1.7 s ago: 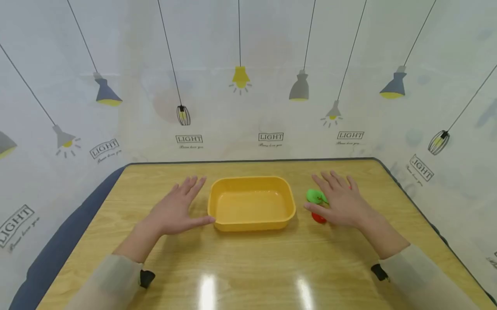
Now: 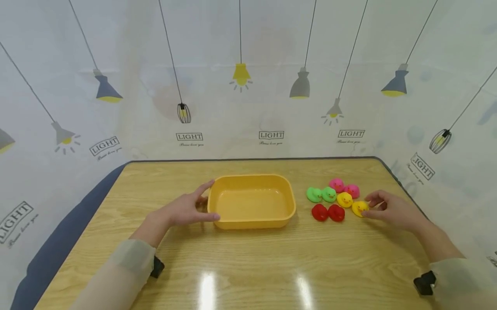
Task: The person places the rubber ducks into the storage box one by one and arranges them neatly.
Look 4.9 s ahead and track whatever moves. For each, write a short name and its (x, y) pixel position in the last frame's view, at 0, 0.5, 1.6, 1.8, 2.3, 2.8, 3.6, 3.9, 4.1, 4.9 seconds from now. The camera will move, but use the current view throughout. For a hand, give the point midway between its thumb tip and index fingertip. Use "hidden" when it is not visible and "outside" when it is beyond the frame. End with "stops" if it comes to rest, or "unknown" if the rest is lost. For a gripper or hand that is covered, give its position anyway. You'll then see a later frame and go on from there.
yellow rubber duck: (360, 208) (361, 207) (274, 186) (258, 188) (232, 194) (225, 198) stops
right hand: (358, 204) (357, 204) (276, 186) (260, 188) (234, 191) (229, 195) stops

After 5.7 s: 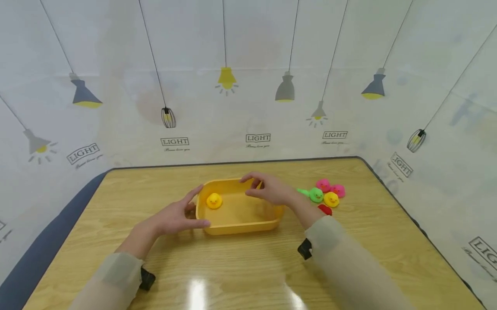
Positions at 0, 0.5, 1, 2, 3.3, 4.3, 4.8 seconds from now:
red rubber duck: (326, 210) (326, 210) (326, 210) (323, 213) (278, 197) (239, 199) (231, 201)
right hand: (245, 187) (301, 189) (323, 206) (322, 212) (279, 197) (241, 198) (233, 200)

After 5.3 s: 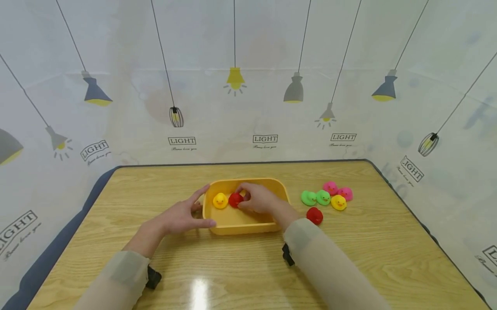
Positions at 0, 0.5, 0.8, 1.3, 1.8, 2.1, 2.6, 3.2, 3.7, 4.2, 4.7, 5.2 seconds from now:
right hand: (238, 199) (238, 198) (238, 198) (238, 198) (238, 197) (245, 193) (274, 189) (316, 202) (326, 211) (316, 211) (313, 211) (312, 213)

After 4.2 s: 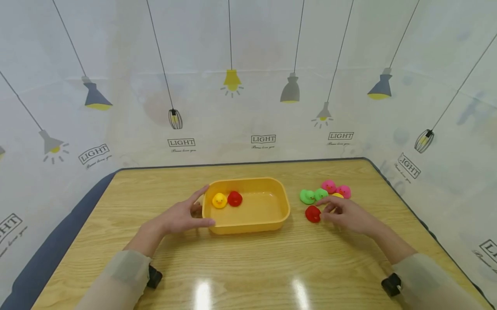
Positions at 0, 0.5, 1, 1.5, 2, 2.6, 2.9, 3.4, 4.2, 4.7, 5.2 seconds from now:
red rubber duck: (313, 214) (312, 215) (312, 214) (311, 211) (298, 194) (261, 189) (250, 191) (250, 193) (250, 198) stops
right hand: (314, 209) (312, 210) (311, 212) (310, 209) (298, 194) (262, 188) (251, 190) (251, 192) stops

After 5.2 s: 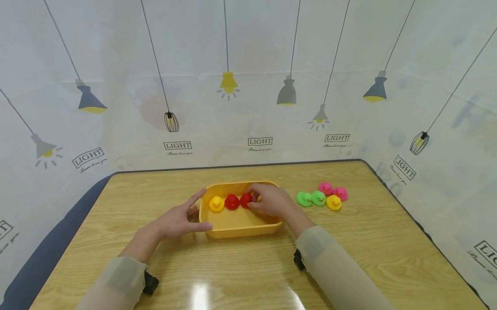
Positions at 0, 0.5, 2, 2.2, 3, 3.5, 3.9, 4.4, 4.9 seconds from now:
yellow rubber duck: (334, 202) (334, 202) (334, 202) (334, 202) (334, 202) (333, 203) (333, 203) (334, 206) (317, 201)
right hand: (248, 199) (248, 199) (327, 201) (337, 202) (333, 200) (331, 201) (331, 202) (331, 204) (316, 200)

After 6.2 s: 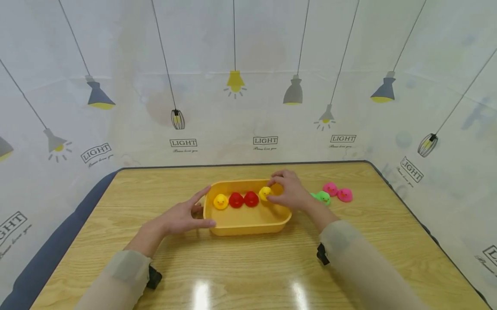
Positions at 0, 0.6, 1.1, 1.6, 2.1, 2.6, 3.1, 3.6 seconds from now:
right hand: (267, 192) (268, 196) (268, 196) (267, 196) (266, 196) (271, 184) (296, 192) (323, 199)

